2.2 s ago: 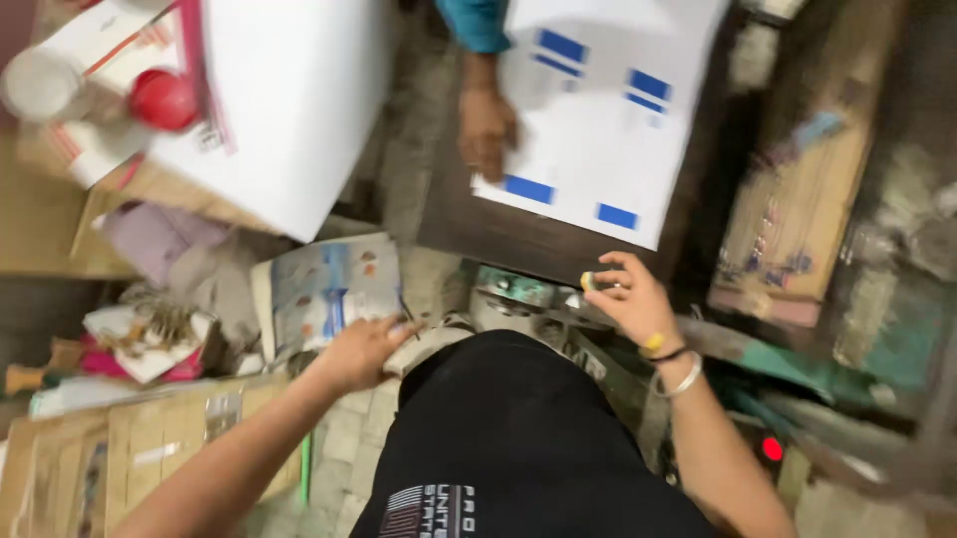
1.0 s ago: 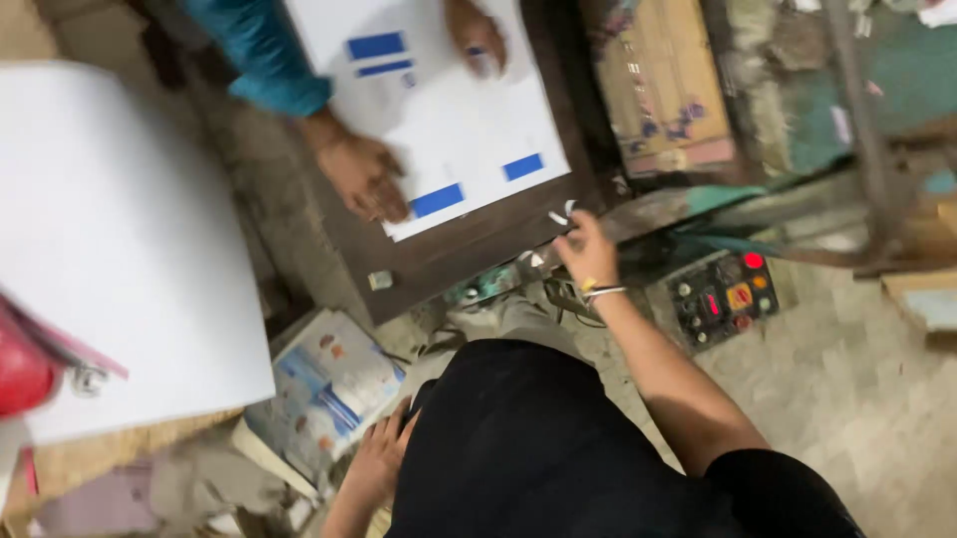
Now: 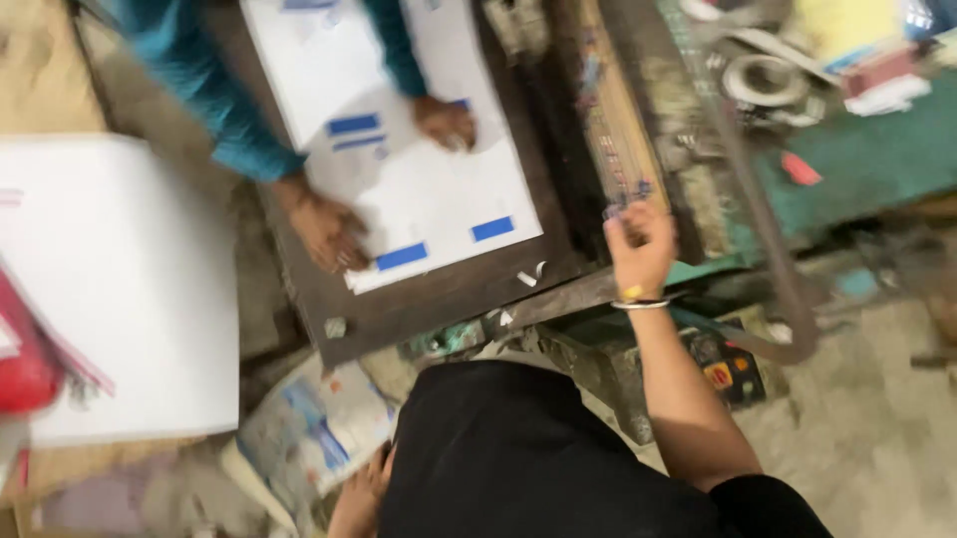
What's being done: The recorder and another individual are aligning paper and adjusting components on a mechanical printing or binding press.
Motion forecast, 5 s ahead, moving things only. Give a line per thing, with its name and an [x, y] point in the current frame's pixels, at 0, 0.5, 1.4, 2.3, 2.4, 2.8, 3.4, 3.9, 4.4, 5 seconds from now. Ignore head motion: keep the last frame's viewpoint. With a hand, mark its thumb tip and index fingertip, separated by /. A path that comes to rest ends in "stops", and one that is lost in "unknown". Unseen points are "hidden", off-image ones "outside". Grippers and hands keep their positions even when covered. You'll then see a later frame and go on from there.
small lilac rubber piece: [615, 214] [394, 322] [328, 299] stops
small red rubber piece: [800, 169] [800, 169] [800, 169] [800, 169] [800, 169] [782, 190] [380, 309] [292, 249] [304, 252] [293, 260]
left hand: [384, 482]/[391, 439] [392, 528]/[376, 472] [375, 521]/[371, 482] [359, 479]/[378, 436] [365, 468]/[378, 431] [378, 478]/[384, 439] [385, 516]/[380, 463] [378, 534]/[366, 498] [370, 526]/[363, 481] [372, 518]/[366, 483]
right hand: [619, 219]/[636, 210] [404, 331]/[402, 308] [467, 296]/[468, 264] [711, 202]/[726, 200] [747, 186]/[782, 184] [769, 202]/[794, 183] [402, 300]/[398, 289] [311, 250]/[315, 238] [330, 252]/[331, 236] [323, 256]/[308, 245]

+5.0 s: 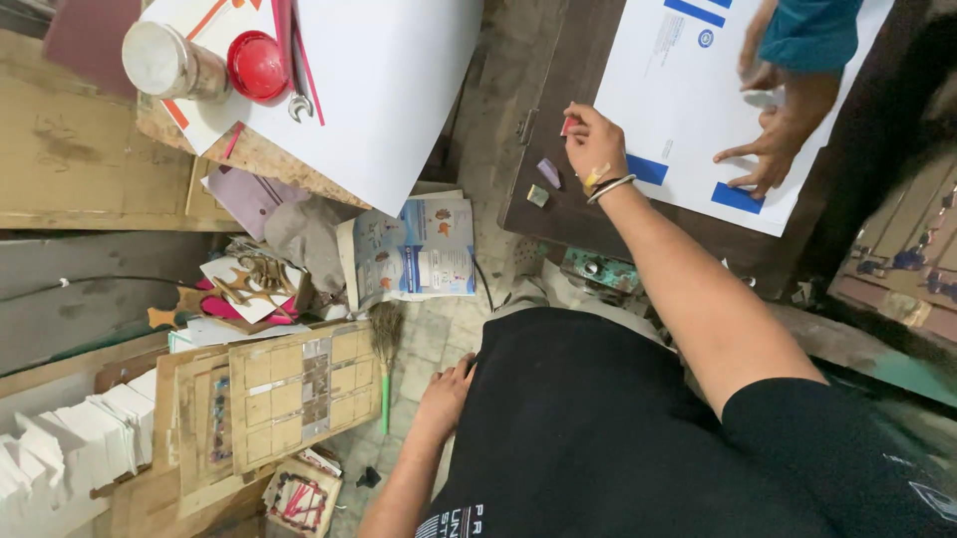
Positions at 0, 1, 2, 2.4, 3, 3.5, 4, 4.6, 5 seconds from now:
left hand: [472, 393]/[479, 361] [468, 381]/[482, 352] [476, 349]/[502, 325] unknown
right hand: [573, 132]/[568, 111] [721, 276]/[757, 255] [728, 329]/[731, 323] [696, 377]/[693, 376] [733, 387]/[716, 387] [704, 392]/[692, 396] [721, 391]/[720, 384] [713, 390]/[707, 391] [710, 392]/[708, 387]

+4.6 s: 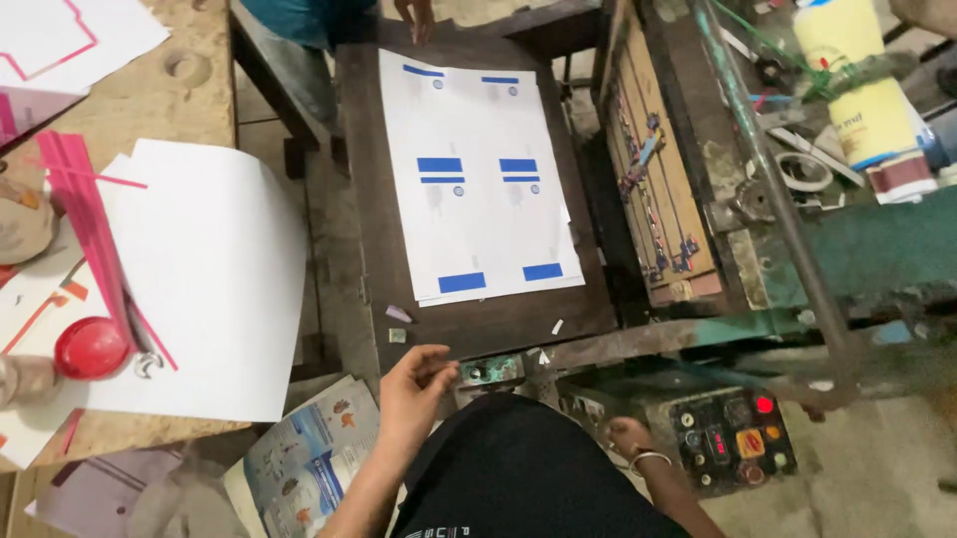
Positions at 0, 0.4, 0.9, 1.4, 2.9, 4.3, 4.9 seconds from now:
left hand: [447, 368]/[442, 349] [454, 365]/[446, 353] [457, 379]/[447, 361] [452, 367]/[449, 352] [454, 371]/[462, 359] [460, 367]/[469, 359] [470, 365]/[472, 357]

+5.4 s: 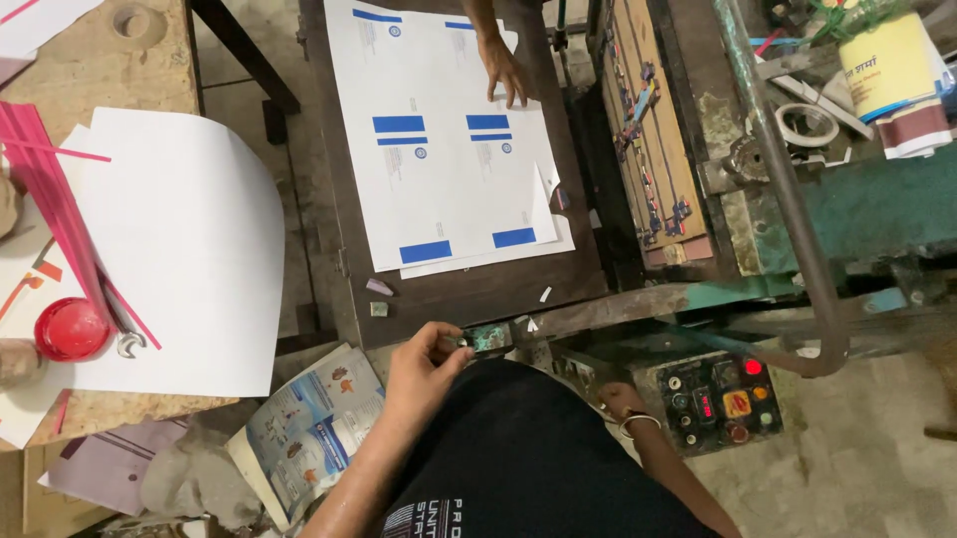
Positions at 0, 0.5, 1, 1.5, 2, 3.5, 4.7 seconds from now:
left hand: [466, 351]/[456, 336] [420, 339]/[410, 335] [392, 359]/[351, 341] [384, 343]/[343, 329] [379, 348]/[355, 335] [341, 299]/[327, 314] [339, 293]/[331, 314]
right hand: [600, 390]/[598, 398] [604, 392]/[604, 392] [596, 389]/[595, 393] [581, 409]/[580, 417] [576, 441]/[578, 449] [427, 274]/[430, 221] [435, 284]/[425, 236]

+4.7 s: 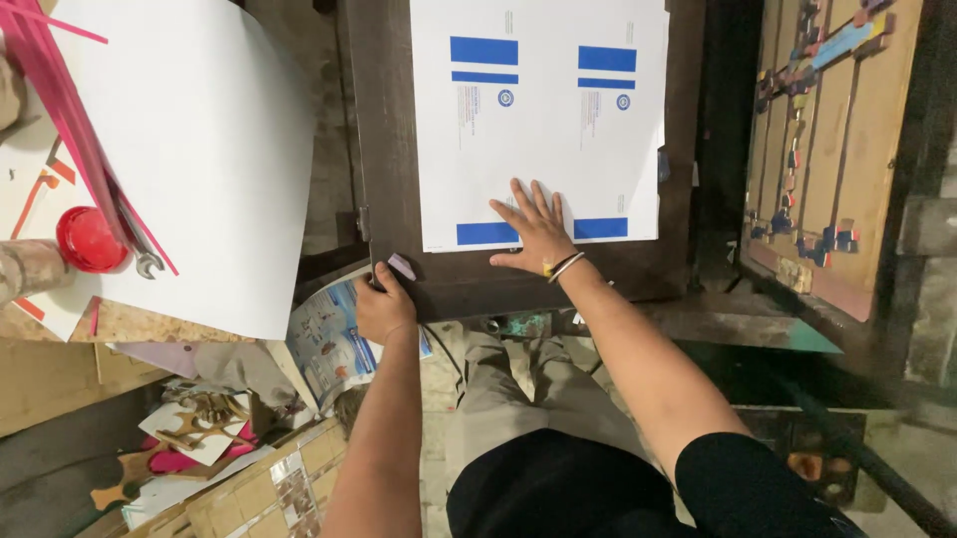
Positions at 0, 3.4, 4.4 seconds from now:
left hand: [380, 265]/[369, 280] [365, 268]/[365, 271] [345, 275]/[355, 293]
right hand: [494, 268]/[491, 203] outside outside

